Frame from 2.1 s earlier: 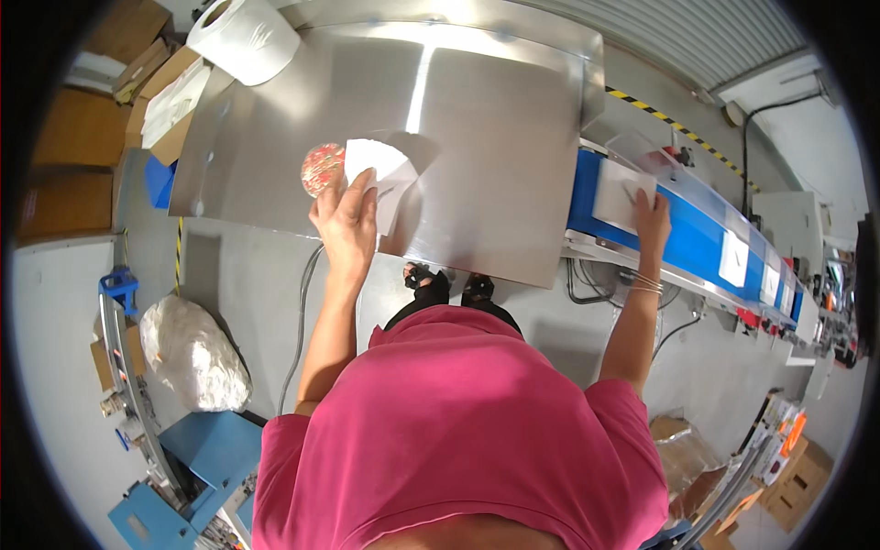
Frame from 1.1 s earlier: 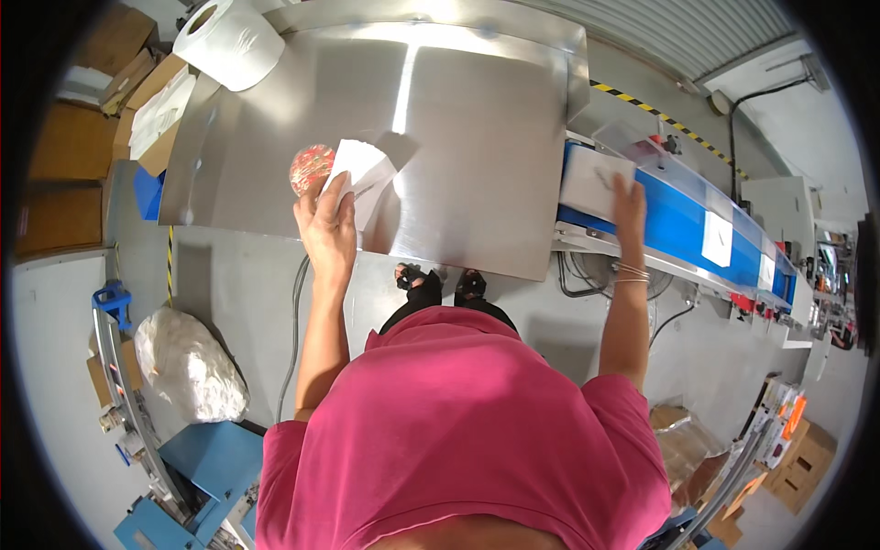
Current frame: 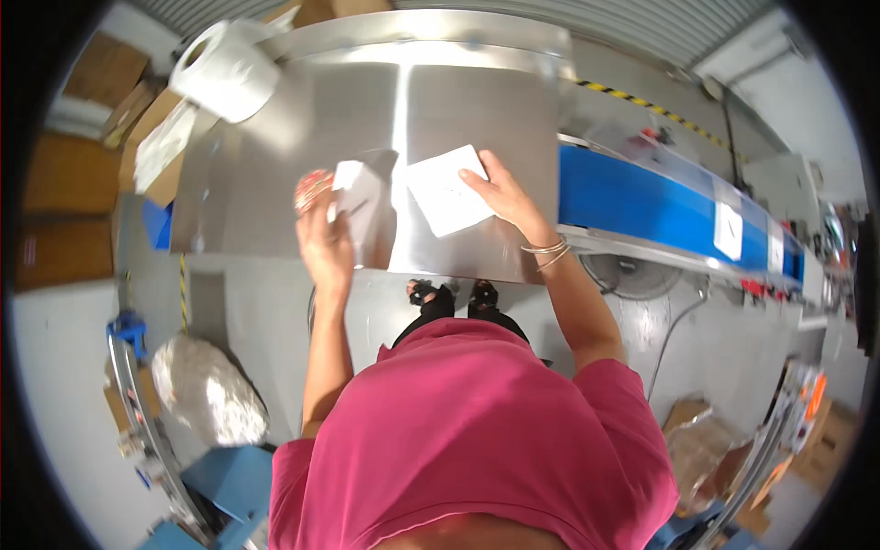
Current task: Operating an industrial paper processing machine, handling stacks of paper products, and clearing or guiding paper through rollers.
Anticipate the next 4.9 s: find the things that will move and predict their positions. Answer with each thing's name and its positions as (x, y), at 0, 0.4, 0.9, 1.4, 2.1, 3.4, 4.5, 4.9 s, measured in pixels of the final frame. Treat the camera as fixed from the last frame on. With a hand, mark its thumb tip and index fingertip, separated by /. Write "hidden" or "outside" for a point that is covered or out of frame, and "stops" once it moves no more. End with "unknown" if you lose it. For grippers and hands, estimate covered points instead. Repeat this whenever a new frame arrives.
white napkin stack: (448, 190) (663, 203) (738, 235) (738, 235) (738, 235) hidden hidden hidden
white napkin stack: (357, 201) (386, 199) (598, 247) (664, 200) (751, 259) hidden hidden hidden
left hand: (344, 217)/(334, 191) (352, 206)/(347, 189) (525, 219)/(532, 198) (549, 206)/(549, 190) (533, 240)/(537, 237) (410, 437)/(410, 431) outside outside
right hand: (465, 173)/(471, 166) (668, 190)/(677, 192) (585, 208)/(572, 185) (668, 192)/(665, 196) (492, 347)/(490, 351) (315, 471)/(315, 470) (295, 499)/(293, 493) outside

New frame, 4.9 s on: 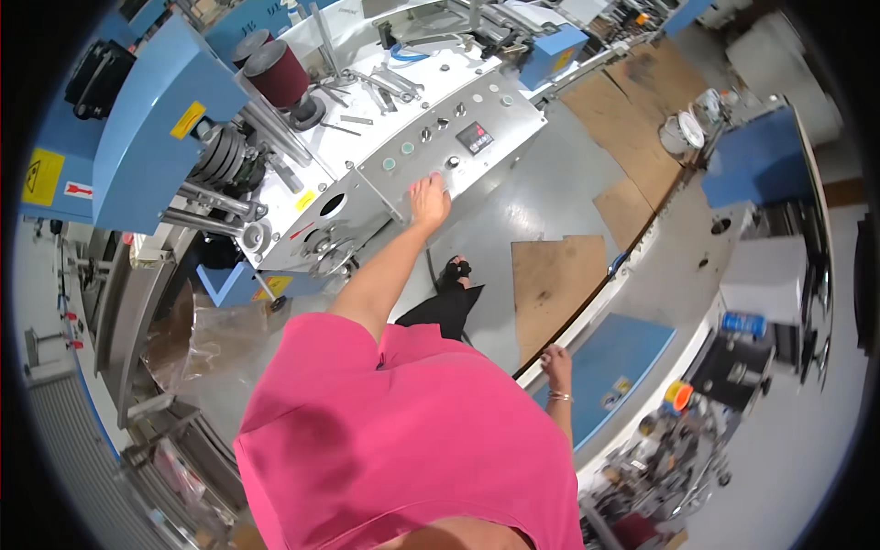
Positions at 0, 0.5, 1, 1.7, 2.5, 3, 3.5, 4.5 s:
left hand: (445, 194)/(440, 183) (458, 174)/(450, 175) (454, 182)/(444, 179) (441, 212)/(416, 199) (437, 246)/(434, 252) (549, 130)/(541, 138) (617, 91)/(613, 95) (601, 54)/(602, 58)
right hand: (550, 346)/(547, 347) (569, 304)/(568, 307) (589, 225)/(587, 229) (610, 230)/(615, 233) (599, 220)/(606, 224) (646, 170)/(649, 174) (669, 170)/(669, 171) (636, 63)/(631, 65)

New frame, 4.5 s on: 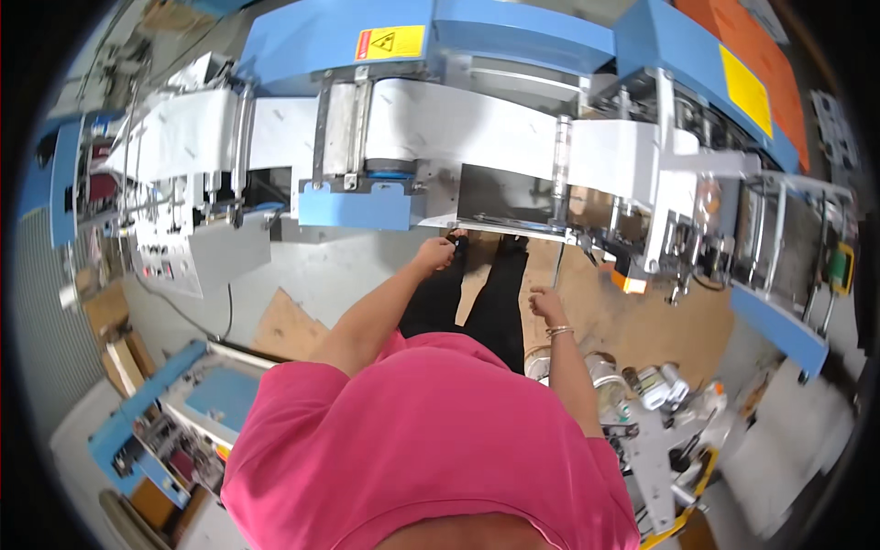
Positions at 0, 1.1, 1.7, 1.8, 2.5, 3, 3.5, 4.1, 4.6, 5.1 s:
printed white paper web: (447, 126) (441, 130) (428, 131) (431, 130) (422, 134) (420, 137) (416, 141) (440, 132) (436, 135) (454, 134)
left hand: (453, 248)/(452, 252) (522, 174)/(512, 187) (534, 143)/(534, 147) (537, 140)/(542, 145) (515, 151)/(526, 149) (510, 155)/(521, 154) (512, 154)/(514, 154) (521, 171)/(521, 173) (516, 178)/(518, 180) (523, 180)/(521, 180)
right hand: (530, 298)/(529, 288) (551, 129)/(546, 111) (541, 148)/(540, 147) (543, 152)/(542, 150) (542, 162)/(542, 163) (543, 162)/(549, 169) (561, 153)/(566, 159) (524, 156)/(528, 161) (523, 161)/(526, 162) (544, 137)/(545, 142)

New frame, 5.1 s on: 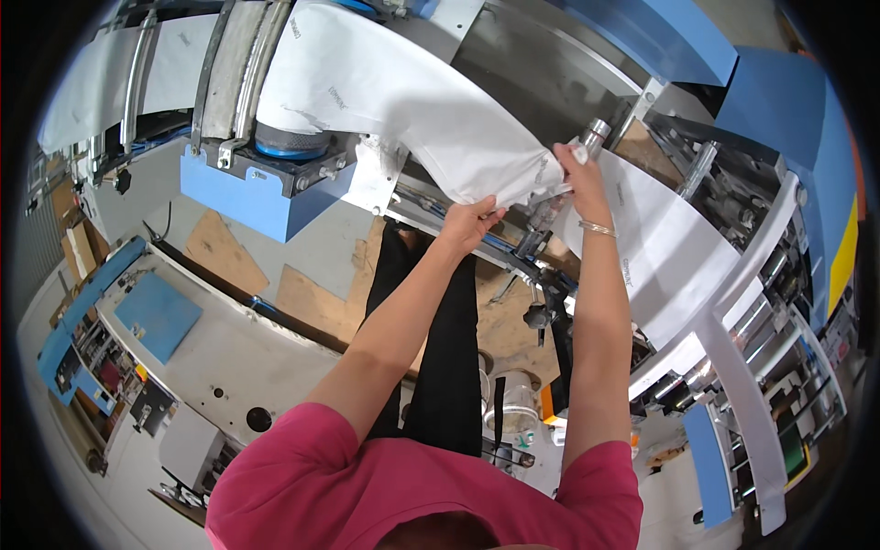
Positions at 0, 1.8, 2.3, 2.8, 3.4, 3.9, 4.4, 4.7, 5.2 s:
length of white tissue paper: (663, 247) (573, 243) (450, 424) (423, 406) (320, 499) outside outside outside outside
printed white paper web: (399, 103) (368, 59) stops
left hand: (490, 196)/(490, 192) (489, 201)/(490, 219) (304, 386)/(312, 387) (361, 257)/(378, 265) (227, 352)/(246, 336) (253, 331)/(282, 271) (293, 392)/(301, 347) (350, 477)/(360, 438) (333, 516)/(347, 480)
right hand: (549, 149)/(549, 153) (445, 267)/(441, 276) (455, 245)/(469, 226) (325, 323)/(327, 292) (322, 263)/(353, 221) (263, 406)/(261, 358) (352, 526)/(321, 476) (416, 527)/(397, 489) (439, 462)/(445, 437)

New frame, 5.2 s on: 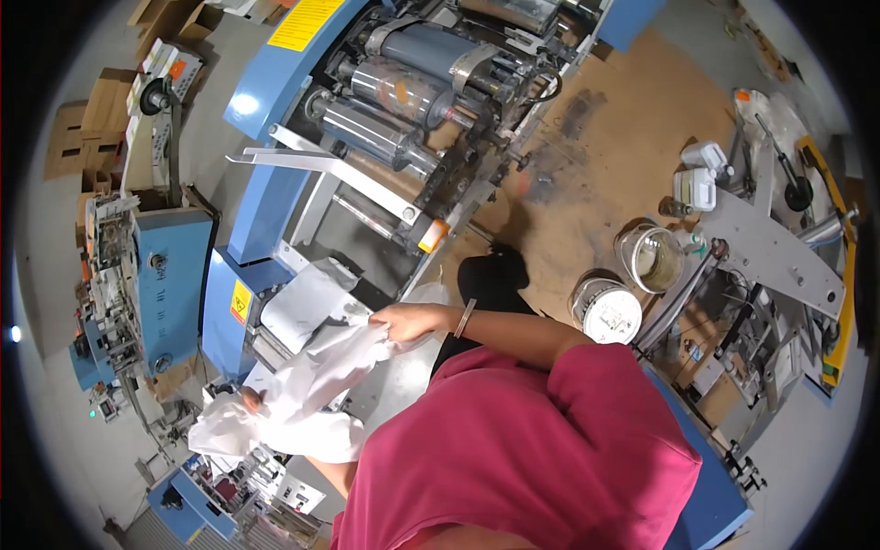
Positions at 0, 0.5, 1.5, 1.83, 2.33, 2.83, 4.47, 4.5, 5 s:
length of white tissue paper: (305, 396) (412, 306) (497, 331) (482, 369) (430, 473) (406, 474) outside outside (307, 545)
left hand: (316, 395)/(318, 376) (405, 306)/(404, 284) (458, 332)/(452, 320) (444, 382)/(439, 361) (416, 493)/(405, 458) (403, 480)/(392, 478) (325, 547)/outside (322, 549)/outside (306, 546)/(305, 545)
right hand: (385, 341)/(373, 330) (431, 265)/(405, 258) (484, 288)/(455, 294) (452, 344)/(432, 342) (414, 438)/(418, 438) (398, 476)/(397, 478) (332, 547)/(336, 547) (330, 549)/(334, 549) (305, 545)/(294, 537)

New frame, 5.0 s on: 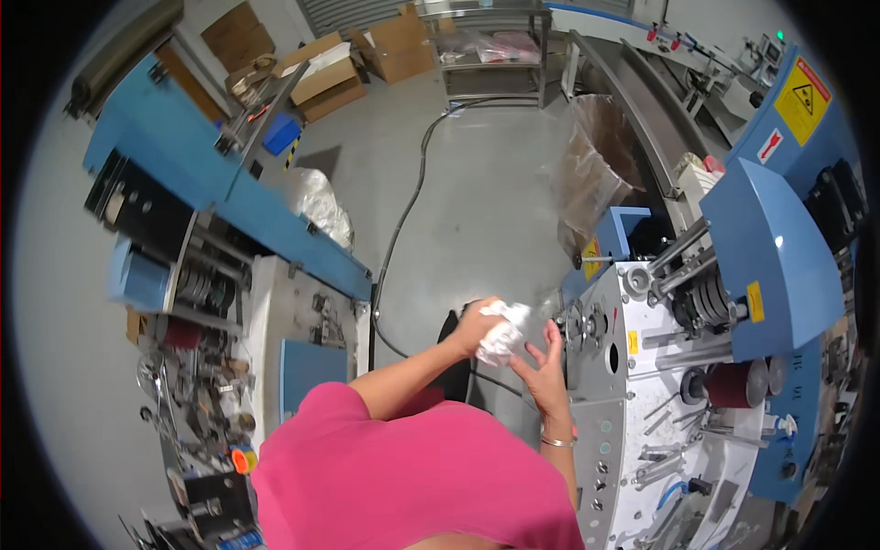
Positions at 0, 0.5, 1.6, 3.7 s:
length of white tissue paper: (503, 331) (546, 236) (614, 159) hidden
left hand: (505, 320)/(506, 316) (548, 227)/(546, 233) (605, 175)/(596, 158) outside
right hand: (514, 361)/(550, 322) (546, 243)/(558, 224) (550, 296)/(566, 290) outside

